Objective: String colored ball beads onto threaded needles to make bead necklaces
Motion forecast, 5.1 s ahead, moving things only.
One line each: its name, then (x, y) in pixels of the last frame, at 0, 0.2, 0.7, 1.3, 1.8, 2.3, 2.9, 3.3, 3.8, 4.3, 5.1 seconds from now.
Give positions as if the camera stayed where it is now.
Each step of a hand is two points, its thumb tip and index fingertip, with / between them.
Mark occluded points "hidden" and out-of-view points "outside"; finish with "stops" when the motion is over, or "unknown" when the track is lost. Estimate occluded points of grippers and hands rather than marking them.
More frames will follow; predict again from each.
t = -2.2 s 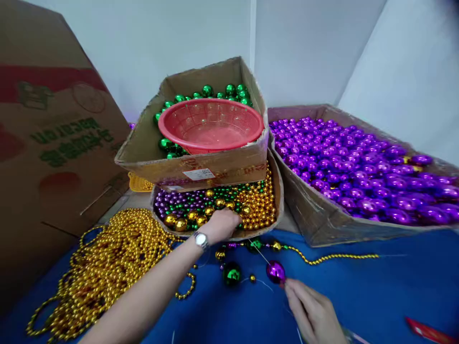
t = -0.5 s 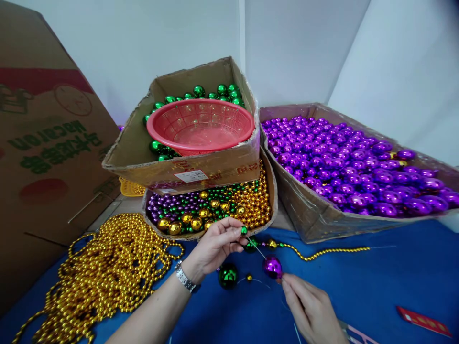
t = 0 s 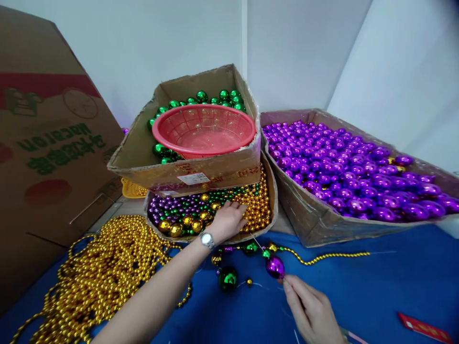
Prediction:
long threaded needle: (266, 254) (269, 253) (262, 254) (265, 265) (265, 268) (266, 270) stops
purple ball bead: (275, 269) (278, 267) (273, 269) (270, 272) (271, 275) (272, 276) (269, 277) stops
small green bead: (266, 254) (269, 254) (263, 256) (260, 260) (260, 263) (261, 266) stops
gold ball bead: hidden (245, 213) (236, 231) (248, 246) (247, 250) (245, 251) (244, 251) (244, 253) (242, 253) (242, 253) (248, 253)
left hand: (249, 221)/(250, 212) (252, 221)/(253, 213) (231, 219)/(241, 220) (254, 253)/(256, 234) (251, 255)/(251, 240) (251, 257)/(248, 240) (248, 256)/(247, 240) (249, 260)/(247, 242) (249, 263)/(245, 243) (249, 261)/(245, 242) (255, 265)/(251, 244)
right hand: (288, 289)/(283, 294) (290, 287)/(283, 289) (286, 289)/(280, 292) (287, 290)/(278, 286) (286, 290)/(279, 290) (287, 293)/(280, 286) (285, 293)/(277, 286) (285, 296)/(277, 288) (283, 294)/(275, 287) (283, 292)/(275, 288) (279, 284)/(272, 276)

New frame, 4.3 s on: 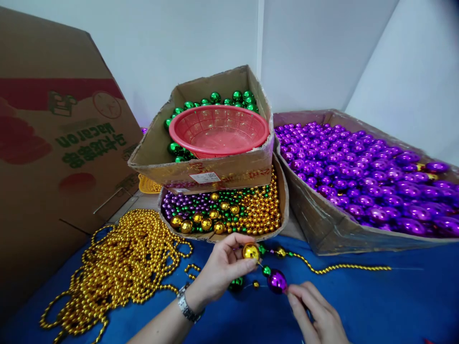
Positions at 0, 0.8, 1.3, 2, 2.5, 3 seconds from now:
long threaded needle: (270, 274) (271, 275) (270, 273) (269, 269) (268, 270) (275, 287)
purple ball bead: (277, 281) (277, 282) (277, 282) (278, 282) (278, 283) (281, 296)
small green bead: (267, 271) (268, 271) (269, 270) (270, 269) (268, 270) (274, 286)
gold ball bead: (251, 254) (257, 255) (257, 254) (256, 253) (253, 254) (262, 276)
small purple bead: hidden hidden hidden (229, 227) (242, 236) (258, 268)
left hand: (257, 263)/(254, 244) (264, 268)/(260, 245) (204, 206)/(202, 203) (227, 226)/(233, 222) (241, 235)/(246, 230) (261, 268)/(258, 263)
right hand: (292, 298)/(283, 293) (288, 289)/(281, 281) unknown

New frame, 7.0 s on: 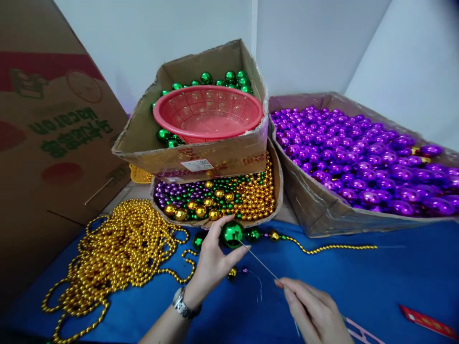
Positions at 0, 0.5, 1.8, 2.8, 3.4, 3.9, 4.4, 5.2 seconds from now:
long threaded needle: (260, 262) (259, 266) (272, 271) (275, 245) (268, 252) (276, 268) (273, 258) (451, 260)
large green ball bead: (232, 234) (233, 233) (258, 256) (277, 256) (272, 259) (268, 271) (274, 278) (265, 277)
small gold bead: hidden hidden hidden (246, 212) (246, 225) (264, 263) (267, 266) (275, 272)
left hand: (245, 247)/(233, 218) (241, 240)/(234, 215) (260, 272)/(243, 228) (247, 208)/(252, 206) (252, 229)/(254, 221) (264, 252)/(265, 256) (266, 241)/(267, 243) (273, 286)/(270, 267)
right hand: (288, 297)/(276, 285) (289, 303)/(276, 294) (284, 290)/(275, 280) (295, 281)/(286, 275) (293, 284)/(284, 279) (287, 283)/(278, 272) (284, 272)/(274, 271) (422, 273)/(410, 261)

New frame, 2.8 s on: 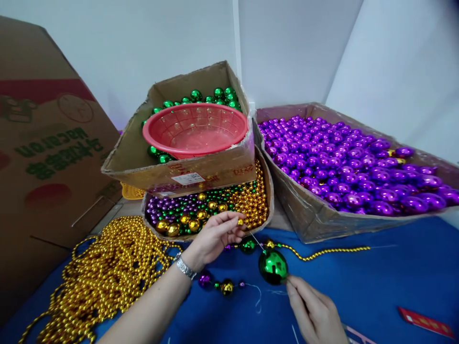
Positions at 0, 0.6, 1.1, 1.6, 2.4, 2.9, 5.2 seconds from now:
long threaded needle: (268, 255) (263, 263) (271, 280) (265, 269) (425, 257) (349, 241) (307, 252)
large green ball bead: (273, 267) (269, 270) (266, 283) (271, 291) (262, 291) (257, 291) (257, 291)
small gold bead: (240, 223) (241, 236) (263, 275) (265, 278) (272, 284) (274, 299) (274, 299)
left hand: (238, 219)/(244, 217) (244, 241)/(246, 232) (257, 264)/(258, 268) (256, 253)/(258, 254) (270, 299)/(266, 279) (228, 211)/(231, 208) (304, 189)/(303, 182)
right hand: (289, 291)/(281, 287) (288, 295)/(279, 291) (284, 294)/(275, 283) (279, 283)/(269, 283) (403, 273)/(392, 262) (349, 284)/(334, 272) (325, 284)/(304, 279)

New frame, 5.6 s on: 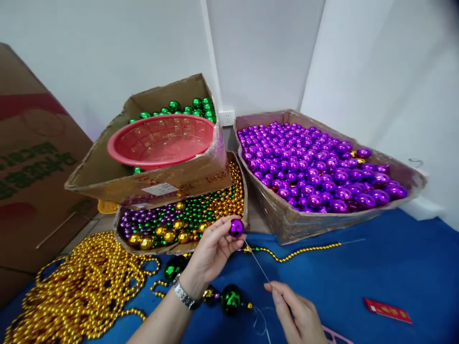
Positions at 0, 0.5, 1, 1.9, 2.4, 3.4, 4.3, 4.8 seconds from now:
long threaded needle: (257, 262) (260, 266) (251, 256) (251, 257) (250, 260) (254, 255) (246, 265) (246, 266)
purple ball bead: (236, 228) (244, 242) (261, 272) (262, 274) (259, 274) (263, 272) (254, 279) (254, 278)
small green bead: hidden hidden hidden hidden (231, 231) (254, 255) (244, 263) (243, 263)
left hand: (233, 223)/(239, 217) (245, 240)/(246, 228) (229, 242)/(231, 227) (223, 214)/(225, 210) (229, 229)/(232, 228) (213, 228)/(214, 216) (221, 229)/(221, 224) (222, 229)/(225, 225)
right hand: (275, 296)/(265, 289) (278, 294)/(268, 286) (272, 294)/(263, 286) (275, 292)/(265, 290) (272, 294)/(263, 292) (274, 291)/(267, 292) (267, 297)/(260, 301) (267, 297)/(261, 302)

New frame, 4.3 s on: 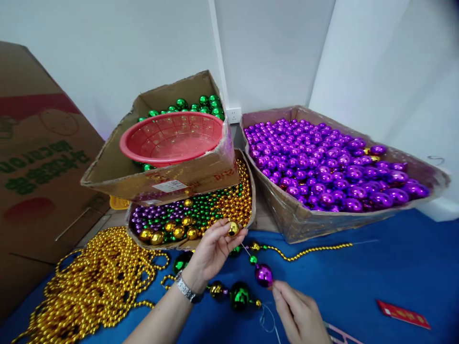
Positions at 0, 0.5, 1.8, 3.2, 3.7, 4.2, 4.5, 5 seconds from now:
long threaded needle: (255, 262) (255, 263) (261, 265) (260, 265) (258, 271) (258, 273) (257, 260) (258, 262)
purple ball bead: (264, 276) (263, 276) (266, 273) (270, 280) (268, 285) (268, 287) (268, 274) (269, 274)
small green bead: (253, 260) (252, 260) (258, 260) (262, 268) (258, 272) (258, 274) (257, 261) (258, 262)
gold ball bead: (233, 229) (234, 230) (249, 250) (252, 256) (248, 262) (247, 263) (249, 250) (249, 251)
small purple bead: hidden hidden hidden hidden hidden hidden (224, 223) (231, 233)
left hand: (230, 226)/(230, 221) (232, 226)/(234, 222) (254, 255)/(251, 240) (212, 207)/(211, 199) (211, 207)/(209, 201) (216, 206)/(215, 203) (223, 222)/(227, 220) (229, 233)/(232, 228)
right hand: (277, 294)/(270, 298) (277, 295)/(271, 300) (273, 279)/(269, 268) (277, 280)/(271, 270) (275, 286)/(269, 273) (275, 288)/(268, 275) (277, 279)/(272, 265) (280, 279)/(274, 265)

